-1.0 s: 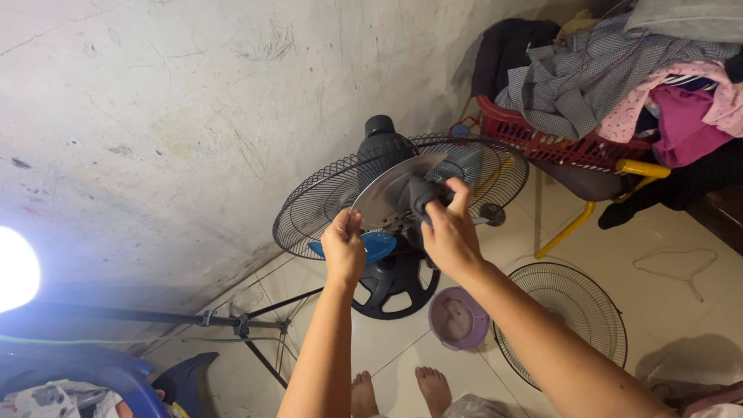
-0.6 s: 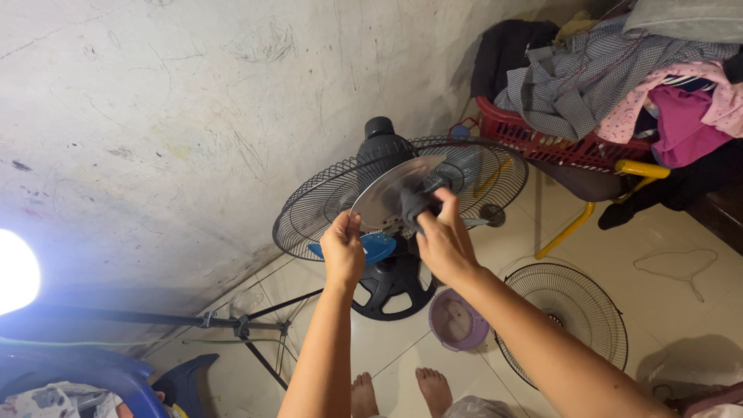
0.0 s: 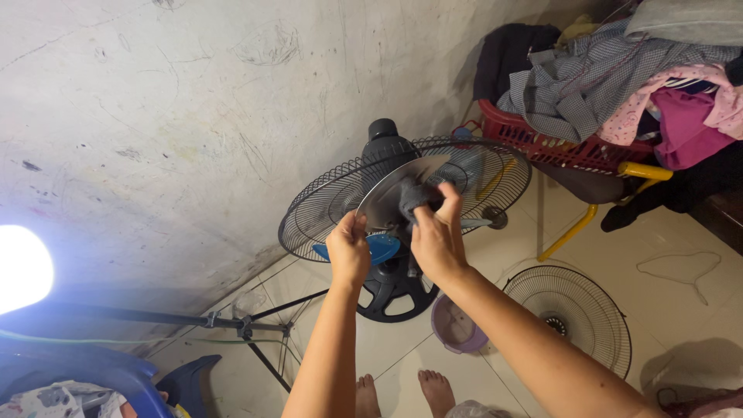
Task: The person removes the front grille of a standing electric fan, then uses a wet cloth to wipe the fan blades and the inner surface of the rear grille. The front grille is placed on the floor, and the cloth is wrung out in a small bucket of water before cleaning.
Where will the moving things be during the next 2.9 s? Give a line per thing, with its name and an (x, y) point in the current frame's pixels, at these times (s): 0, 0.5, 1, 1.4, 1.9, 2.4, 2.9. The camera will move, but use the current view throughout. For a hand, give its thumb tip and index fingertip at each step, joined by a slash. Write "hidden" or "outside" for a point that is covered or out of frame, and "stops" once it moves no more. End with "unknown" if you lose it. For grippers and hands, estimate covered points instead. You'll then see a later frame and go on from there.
dark gray cloth: (417, 199) (391, 218) (422, 189) (413, 191) (457, 233) (453, 278) (459, 237)
left hand: (363, 215)/(367, 213) (367, 218)/(372, 217) (367, 220)/(371, 217) (367, 221)/(370, 218) (389, 251)/(395, 253) (426, 265)/(419, 263) (389, 227)/(390, 224)
right hand: (420, 227)/(414, 199) (398, 233)/(387, 215) (424, 203)/(417, 180) (424, 211)/(422, 187) (468, 228)/(456, 212) (463, 273)/(454, 266) (463, 231)/(463, 224)

